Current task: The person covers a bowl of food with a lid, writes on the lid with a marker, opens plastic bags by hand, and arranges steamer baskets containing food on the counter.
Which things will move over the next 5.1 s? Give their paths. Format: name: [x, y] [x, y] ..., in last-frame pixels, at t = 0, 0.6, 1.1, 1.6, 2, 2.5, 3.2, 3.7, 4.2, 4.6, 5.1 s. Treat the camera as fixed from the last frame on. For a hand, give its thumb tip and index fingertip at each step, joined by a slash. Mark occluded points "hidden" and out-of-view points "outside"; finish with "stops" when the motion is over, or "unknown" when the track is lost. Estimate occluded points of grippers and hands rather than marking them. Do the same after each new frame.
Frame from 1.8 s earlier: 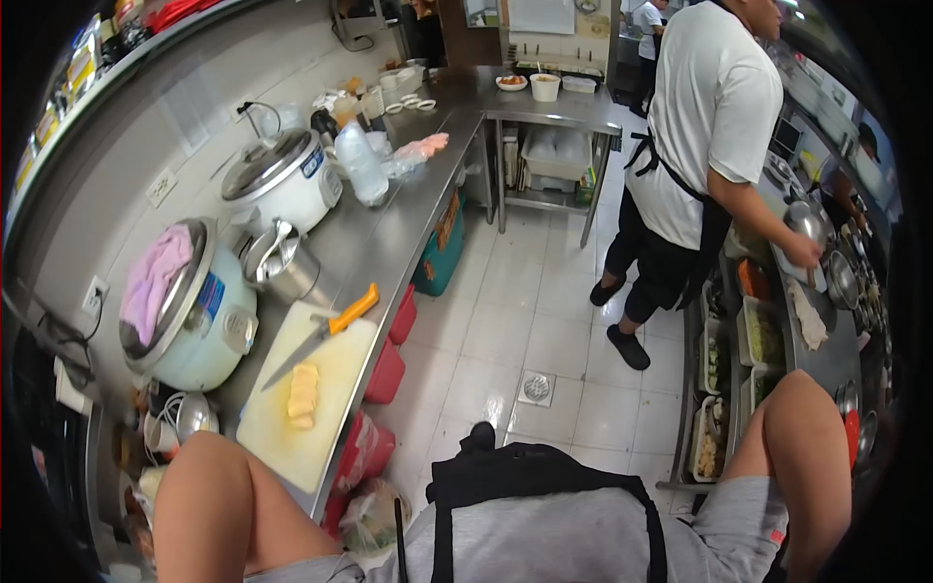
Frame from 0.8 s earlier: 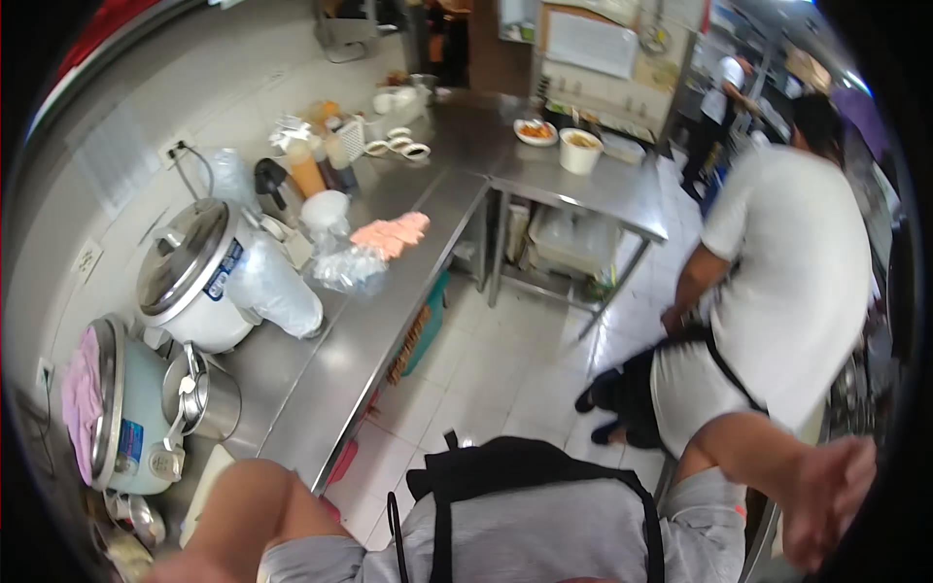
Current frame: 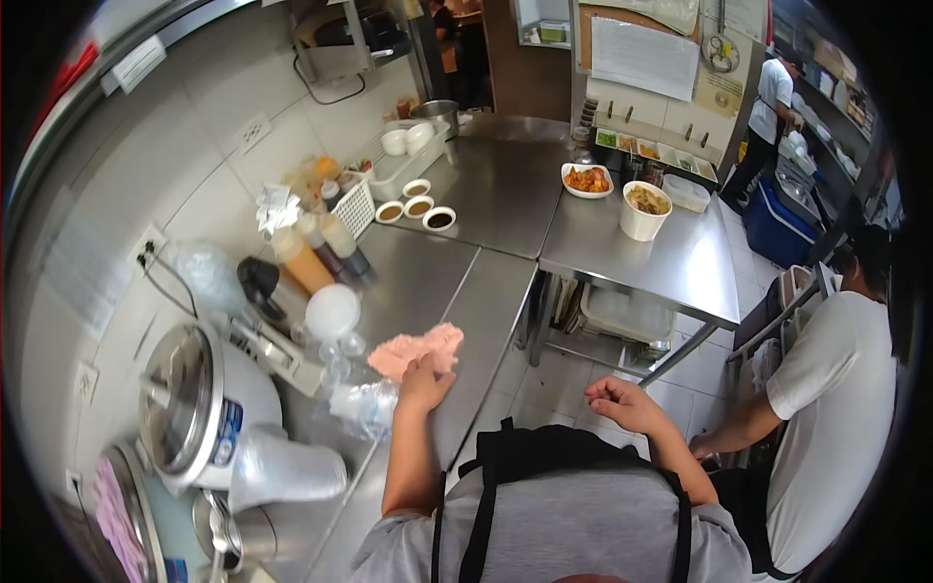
pink cloth: [417, 350] [455, 316] [634, 266] [695, 249] [708, 233] [682, 232] [650, 217] [661, 214] [682, 244] stops
white paper bowl of food: [644, 208] [644, 208] [644, 208] [644, 206] [642, 229] [658, 244] stops
left hand: [454, 378]/[434, 358] [460, 302]/[462, 291] [629, 251]/[620, 236] [638, 215]/[623, 201] [627, 229]/[620, 218] [639, 229]/[640, 225] [645, 221]/[644, 223] [639, 220]/[636, 221] [646, 205]/[644, 208] [638, 219]/[633, 223] [648, 207]/[643, 210]
right hand: [592, 407]/[587, 397] [540, 324]/[534, 316] [658, 243]/[653, 245] [710, 231]/[705, 234] [724, 207]/[720, 206] [665, 193]/[661, 193] [668, 212]/[667, 211] [674, 205]/[678, 209] [664, 201]/[665, 201] [673, 205]/[676, 208] [674, 214]/[675, 218]

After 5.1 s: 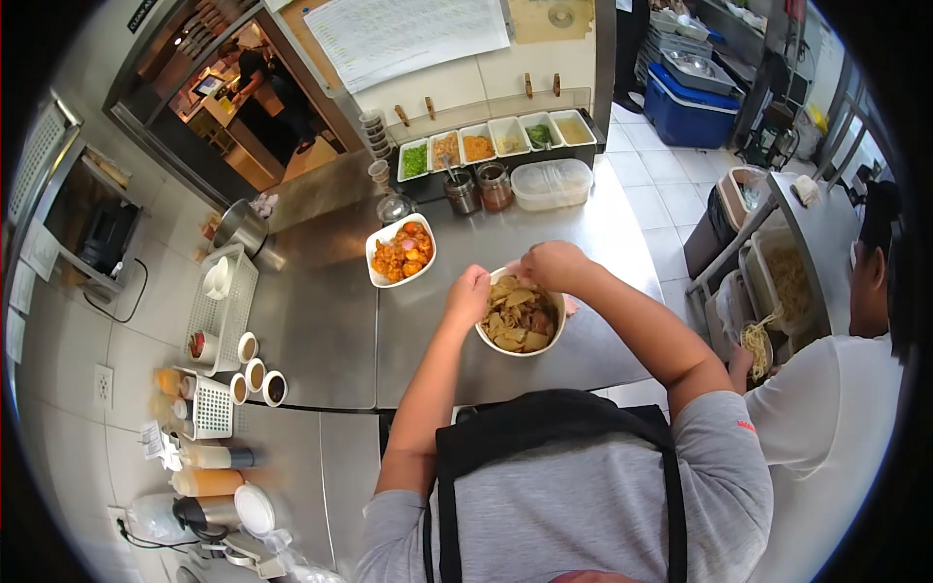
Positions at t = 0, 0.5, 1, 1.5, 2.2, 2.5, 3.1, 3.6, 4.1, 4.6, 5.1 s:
pink cloth: [567, 305] [566, 303] [564, 275] [549, 273] [568, 282] [568, 282] [566, 266] [452, 353] [270, 558] [235, 581] [223, 554]
white paper bowl of food: [519, 312] [517, 318] [517, 308] [525, 301] [526, 303] [523, 309] [481, 340] [442, 366] [307, 492] [276, 507] [276, 507]
left hand: [487, 277]/[483, 280] [498, 272]/[494, 271] [480, 280]/[476, 283] [489, 270]/[487, 273] [488, 287]/[488, 287] [487, 308]/[487, 299] [448, 360]/[460, 340] [425, 404]/[430, 383] [319, 517]/[317, 507] [286, 541]/[285, 535] [262, 522]/[256, 521]
right hand: [530, 276]/[534, 277] [529, 270]/[528, 267] [567, 254]/[564, 254] [569, 277]/[562, 276] [580, 273]/[572, 277] [583, 277]/[575, 276] [559, 284]/[563, 278] [482, 332]/[484, 325] [343, 479]/[341, 465] [318, 502]/[305, 492] [323, 492]/[300, 469]

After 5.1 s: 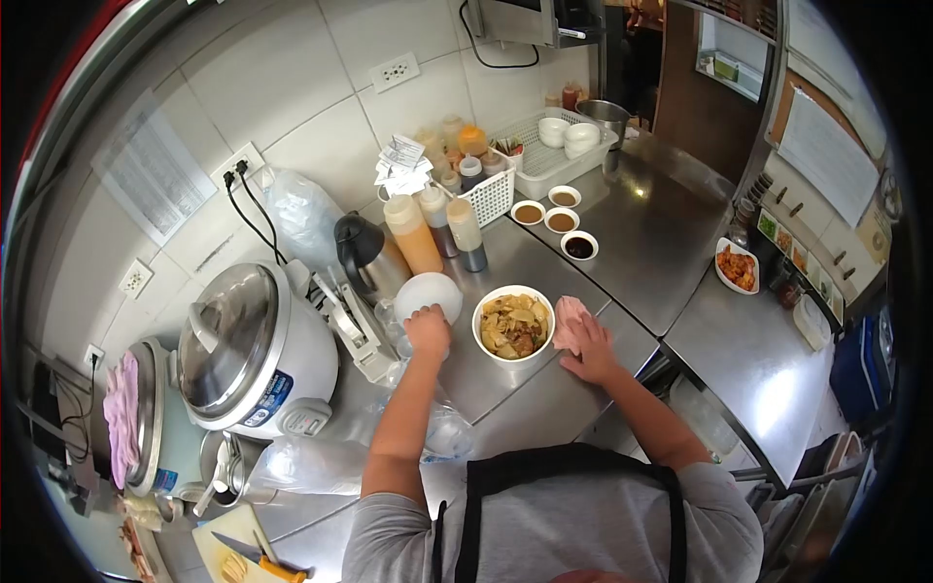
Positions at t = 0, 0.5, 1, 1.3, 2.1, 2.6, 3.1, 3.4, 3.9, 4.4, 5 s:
white paper bowl of food: [513, 326] [513, 326] [520, 330] [514, 325] [512, 326] [512, 326] [513, 331] [525, 381] [536, 402] stops
clear round plastic lid: [429, 300] [511, 319] [488, 301] [503, 318] [506, 322] [513, 321] [514, 327] [526, 381] [536, 402] stops
left hand: [442, 322]/[436, 315] [524, 363]/[524, 355] [502, 338]/[488, 319] [515, 354]/[513, 336] [497, 351]/[507, 337] [496, 350]/[469, 330] [506, 360]/[476, 329] [504, 408]/[485, 368] [505, 373]/[512, 366] [518, 370]/[527, 362] [506, 378]/[511, 369]
right hand: [568, 356]/[576, 320] [552, 298]/[555, 285] [539, 297]/[539, 289] [534, 285]/[537, 282] [525, 302]/[530, 288] [541, 296]/[540, 288] [546, 306]/[548, 299] [552, 346]/[555, 344] [544, 362]/[550, 359] [543, 362]/[550, 359] [544, 364]/[550, 367]

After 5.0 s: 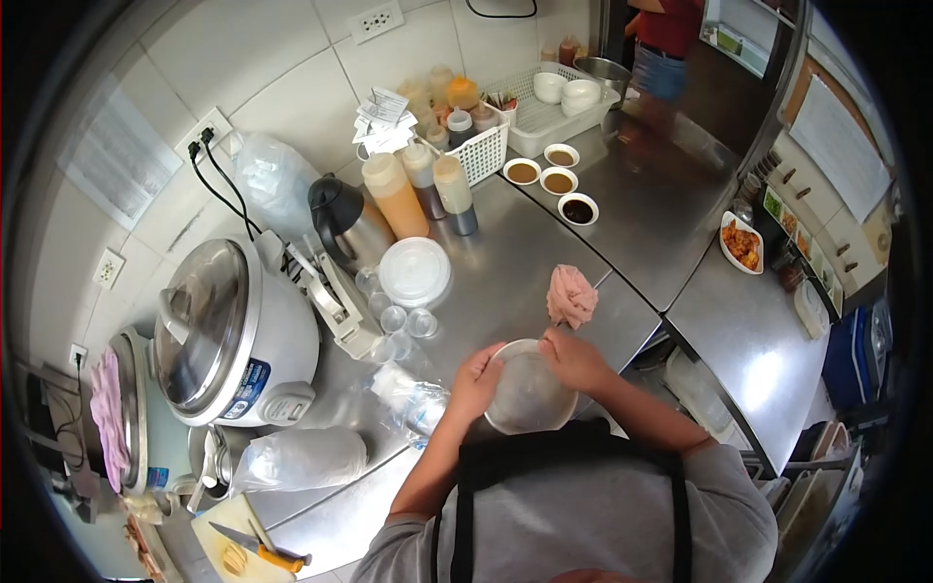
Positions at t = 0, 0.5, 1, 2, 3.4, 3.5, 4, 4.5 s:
white paper bowl of food: [529, 389] [528, 390] [529, 389] [522, 375] [505, 337] stops
clear round plastic lid: [529, 388] [528, 388] [530, 388] [521, 373] [505, 333] stops
left hand: [500, 359]/[507, 347] [502, 356]/[512, 349] [502, 355]/[510, 347] [489, 339]/[484, 341] [348, 340]/[361, 342] [347, 337]/[361, 344] [370, 319]/[370, 325] [475, 311]/[473, 311]
right hand: [543, 344]/[549, 346] [534, 345]/[530, 337] [534, 343]/[534, 343] [522, 321]/[523, 319] [403, 454]/[417, 449] [423, 469]/[435, 461] [486, 423]/[497, 420] [544, 364]/[550, 368]

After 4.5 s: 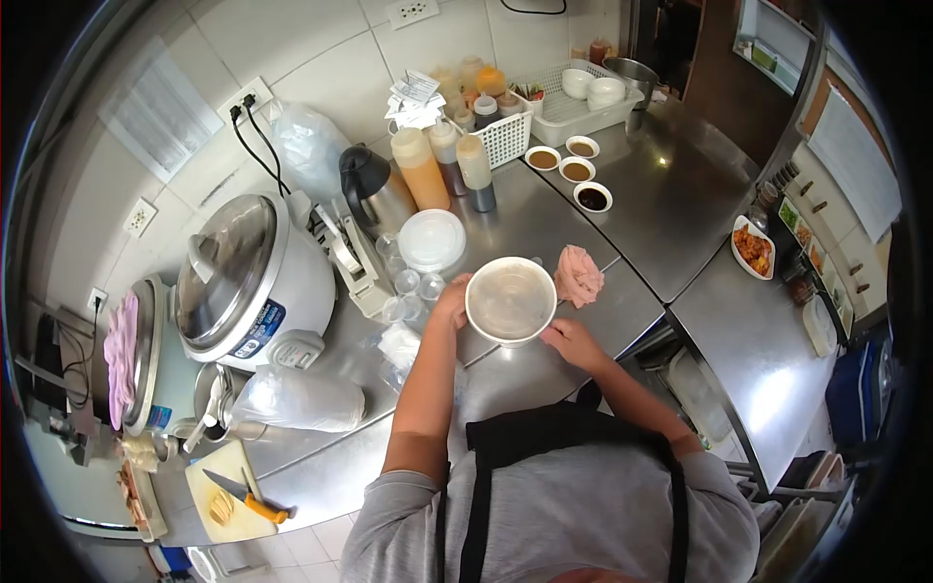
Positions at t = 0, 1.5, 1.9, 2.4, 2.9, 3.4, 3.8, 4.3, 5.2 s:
white paper bowl of food: [510, 302] [484, 282] [492, 287] [480, 288] [480, 288] [489, 286] stops
clear round plastic lid: [510, 299] [483, 279] [492, 283] [480, 283] [480, 283] [488, 281] stops
white marker with black cap: hidden hidden [341, 205] [538, 275] [536, 289] [517, 258] [514, 265] [516, 263] [527, 245]
left hand: [483, 279]/[482, 280] [340, 214]/[331, 213] [370, 221]/[352, 204] [505, 304]/[501, 288] [526, 335]/[526, 347] [480, 300]/[462, 299] stops
right hand: [543, 335]/[550, 340] [520, 258]/[522, 259] [523, 260]/[525, 245] [510, 288]/[508, 286] [524, 287]/[531, 298] [490, 276]/[499, 272] [488, 283]/[498, 278] [491, 280]/[500, 277] [497, 266]/[508, 266]

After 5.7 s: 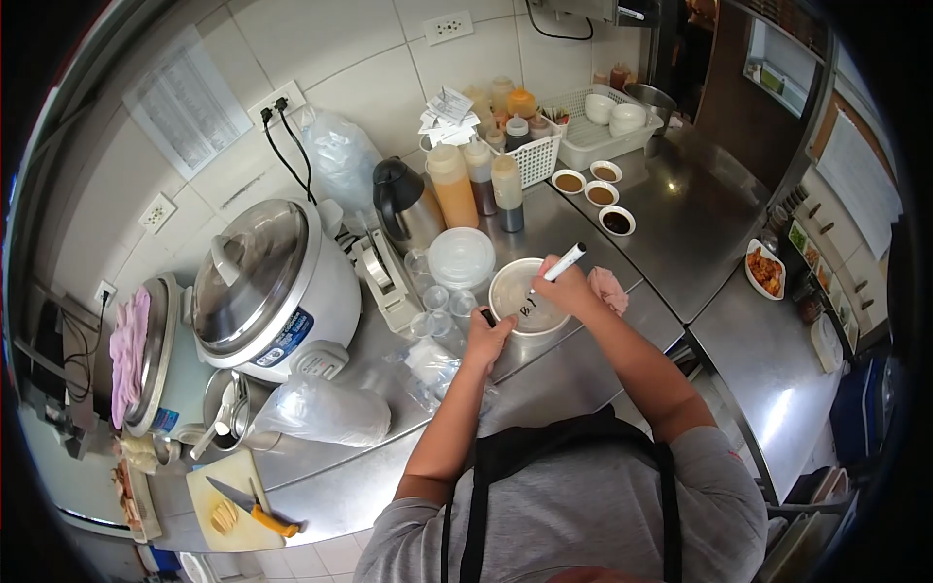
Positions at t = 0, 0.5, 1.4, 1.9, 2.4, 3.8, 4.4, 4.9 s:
pink cloth: [608, 290] [608, 290] [608, 290] [608, 290] [608, 290] [608, 290] [598, 291] [579, 266]
white marker with black cap: [561, 265] [563, 265] [571, 258] [572, 257] [573, 257] [556, 321] [361, 213] [360, 227]
left hand: [515, 316]/[496, 312] [514, 315]/[497, 313] [515, 315]/[498, 312] [515, 315]/[497, 312] [514, 315]/[497, 312] [537, 332]/[533, 309] [373, 213]/[359, 214] [373, 231]/[357, 239]
right hand: [534, 284]/[542, 282] [537, 285]/[545, 282] [545, 278]/[552, 276] [549, 275]/[556, 272] [553, 269]/[560, 266] [537, 311]/[549, 315] [593, 326]/[605, 296] [578, 290]/[576, 268]

